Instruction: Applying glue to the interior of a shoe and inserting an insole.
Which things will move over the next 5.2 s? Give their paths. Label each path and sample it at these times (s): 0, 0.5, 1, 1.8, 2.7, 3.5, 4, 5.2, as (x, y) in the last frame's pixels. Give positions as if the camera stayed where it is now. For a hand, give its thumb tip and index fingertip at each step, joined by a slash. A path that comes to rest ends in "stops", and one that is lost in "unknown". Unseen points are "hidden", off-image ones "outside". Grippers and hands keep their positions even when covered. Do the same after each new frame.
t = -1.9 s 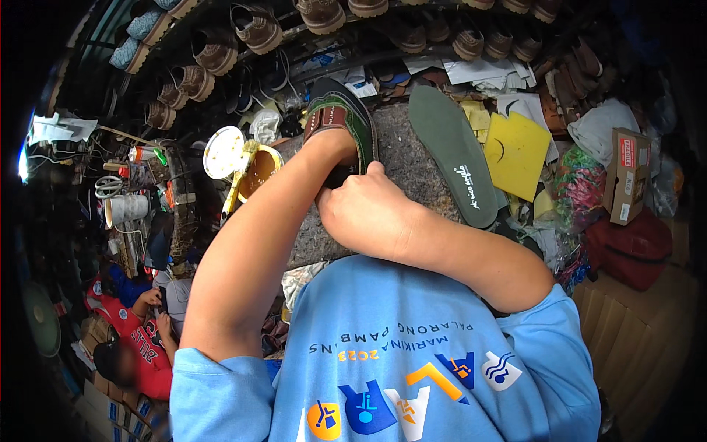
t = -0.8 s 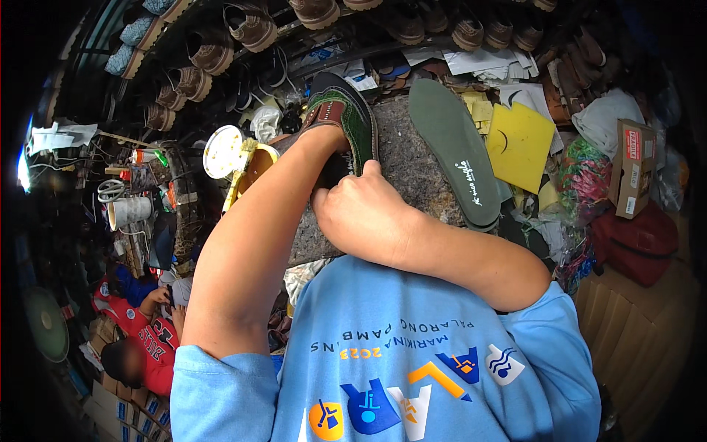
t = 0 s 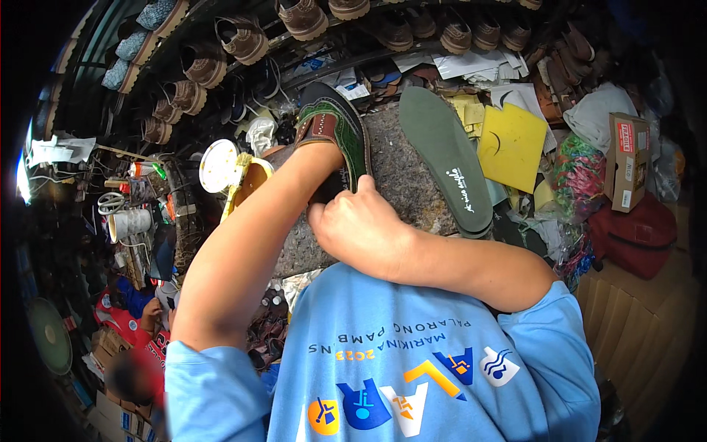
green and brown brogue shoe with dark green insole: (334, 133) (321, 147) (340, 159) (343, 157) (332, 150) (347, 133) (330, 136) (332, 156)
left hand: (338, 167)/(341, 162) (274, 206)/(294, 182) (330, 230)/(344, 218) (340, 244)/(346, 226) (326, 217)/(330, 199) (362, 187)/(355, 191) (343, 191)/(340, 194) (316, 237)/(337, 213)
right hand: (335, 226)/(334, 221) (357, 227)/(355, 217) (384, 199)/(392, 194) (385, 223)/(394, 222) (379, 227)/(384, 225) (389, 218)/(375, 212) (376, 215)/(362, 213) (378, 189)/(384, 184)

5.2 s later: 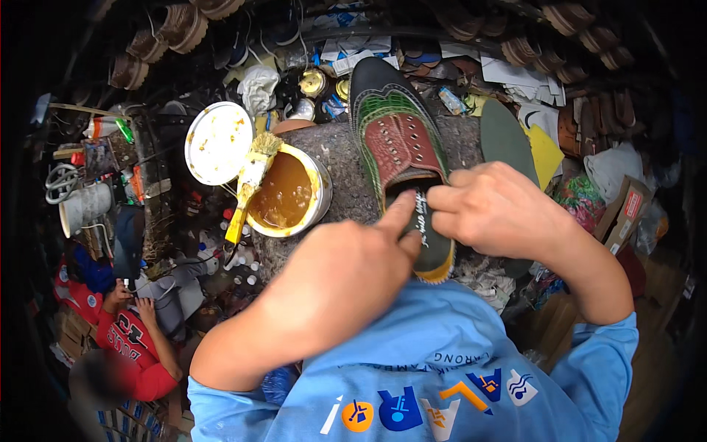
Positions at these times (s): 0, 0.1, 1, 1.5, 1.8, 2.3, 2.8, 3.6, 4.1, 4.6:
left hand: (371, 268)/(395, 238) (393, 259)/(400, 237) (395, 286)/(401, 271) (379, 278)/(391, 271) (391, 278)/(387, 277) (382, 247)/(383, 226) (377, 249)/(371, 239) (404, 271)/(401, 268) (396, 277)/(402, 273) (253, 240)/(236, 210)
right hand: (454, 224)/(462, 220) (459, 227)/(469, 221) (450, 266)/(456, 259) (440, 265)/(443, 260) (436, 277)/(441, 271) (462, 249)/(470, 243) (465, 253)/(474, 248) (447, 271)/(450, 265) (445, 272)/(443, 268) (471, 268)/(460, 232)

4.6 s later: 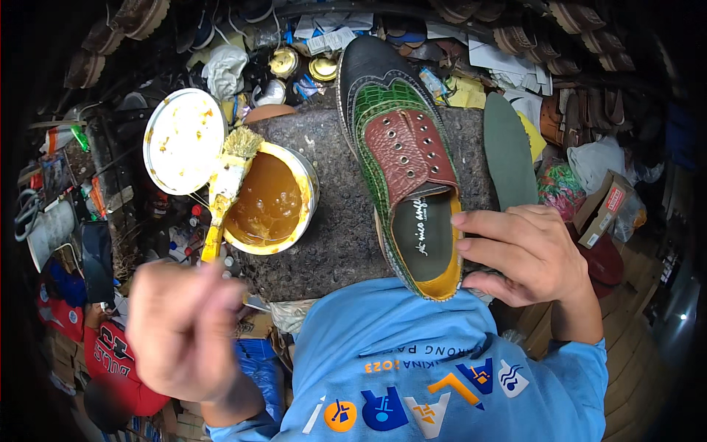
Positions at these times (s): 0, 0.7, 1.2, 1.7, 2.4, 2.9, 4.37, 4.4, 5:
green and brown brogue shoe with dark green insole: (402, 171) (393, 166) (395, 168) (389, 161) (387, 162) (390, 166) stops
yellow-handled glue brush: (223, 199) (169, 263) (203, 202) (198, 248) hidden (171, 262) (341, 403) (360, 361) (413, 235)
left hand: (233, 282)/(208, 255) (152, 299)/(125, 266) (195, 196)/(190, 198) (128, 228)/(145, 238) unknown
right hand: (470, 280)/(460, 247) (423, 286)/(428, 287) (421, 285)/(422, 280) (396, 279)/(421, 232) (408, 281)/(423, 209) (412, 280)/(432, 212) (413, 278)/(436, 214) (414, 279)/(437, 216) (421, 292)/(444, 225)

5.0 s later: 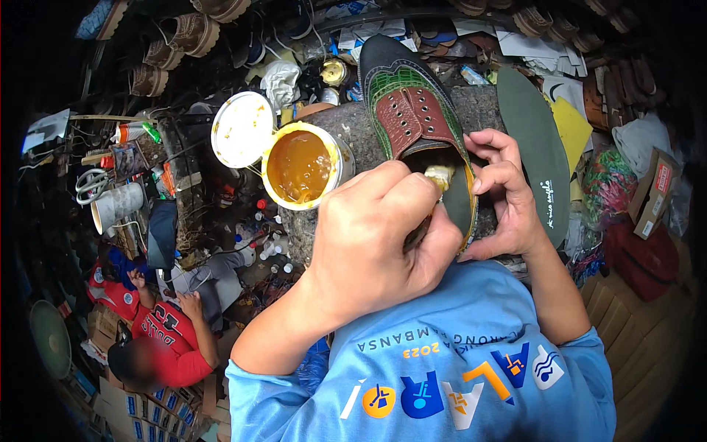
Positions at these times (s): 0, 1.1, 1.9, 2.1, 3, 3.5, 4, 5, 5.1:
yellow-handled glue brush: (433, 186) (429, 217) (422, 169) (406, 206) (413, 223) hidden hidden hidden (412, 164)
left hand: (426, 208)/(430, 201) (417, 239)/(420, 235) (412, 199)/(417, 195) (406, 206)/(411, 201) (409, 218)/(423, 205) (399, 232)/(436, 219) (399, 232)/(435, 232) (384, 195)/(421, 178) (385, 215)/(419, 196)
right hand: (456, 258)/(473, 188) (446, 263)/(460, 191) (453, 263)/(469, 188) (457, 262)/(474, 190) (460, 265)/(478, 193) (458, 268)/(474, 199) (450, 268)/(469, 202) (440, 261)/(458, 195) (440, 262)/(457, 195)

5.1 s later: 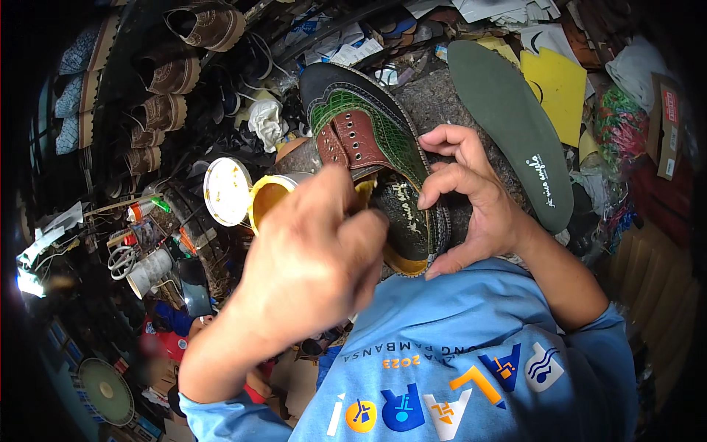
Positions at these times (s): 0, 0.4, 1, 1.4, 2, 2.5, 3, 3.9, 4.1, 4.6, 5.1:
yellow-handled glue brush: (360, 193) (381, 227) (391, 224) (390, 212) (386, 217) (392, 245) (366, 219) (367, 225) (366, 227) (364, 210) (362, 193)
left hand: (347, 248)/(372, 224) (384, 284)/(401, 261) (392, 273)/(409, 257) (386, 257)/(404, 239) (406, 242)/(397, 232) (406, 272)/(400, 268) (368, 237)/(370, 233) (370, 218)/(369, 218) (378, 234)/(380, 227) (359, 264)/(393, 247) (328, 243)/(369, 228)
right hand: (429, 273)/(427, 204) (438, 271)/(430, 197) (440, 268)/(434, 189) (440, 269)/(434, 190) (452, 265)/(443, 182) (447, 266)/(441, 184) (432, 271)/(425, 198) (449, 272)/(444, 194) (448, 275)/(446, 197) (436, 277)/(437, 205) (423, 279)/(419, 208)

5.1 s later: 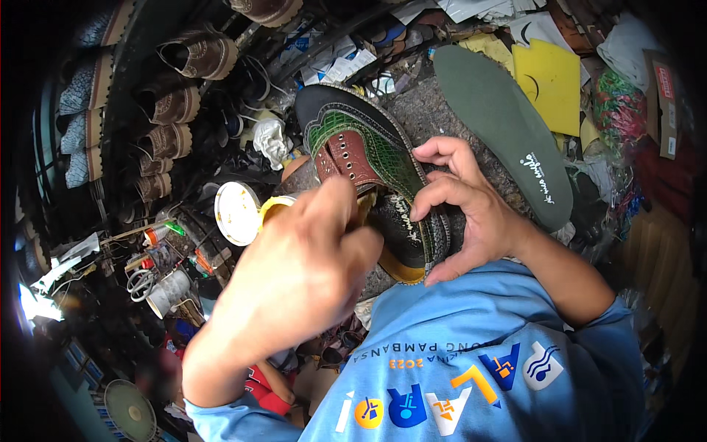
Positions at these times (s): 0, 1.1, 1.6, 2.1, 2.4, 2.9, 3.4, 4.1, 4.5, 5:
green and brown brogue shoe with dark green insole: (373, 177) (404, 123) hidden hidden hidden hidden hidden hidden hidden hidden
yellow-handled glue brush: (362, 208) (225, 309) (229, 296) (244, 290) (233, 296) (268, 250) (275, 282) (147, 345) (374, 249) (387, 226)
green and brown brogue shoe with cream interior: hidden hidden hidden hidden hidden (385, 165) (384, 161) (394, 181) (377, 183) (378, 176)
left hand: (335, 256)/(370, 240) (198, 328)/(211, 327) (196, 318)/(215, 312) (207, 328)/(210, 305) (223, 328)/(216, 313) (265, 247)/(261, 249) (232, 278)/(247, 287) (138, 373)/(141, 366) (384, 266)/(374, 260) (392, 228)/(388, 227)
right hand: (429, 283)/(419, 216) (445, 262)/(498, 186) unknown

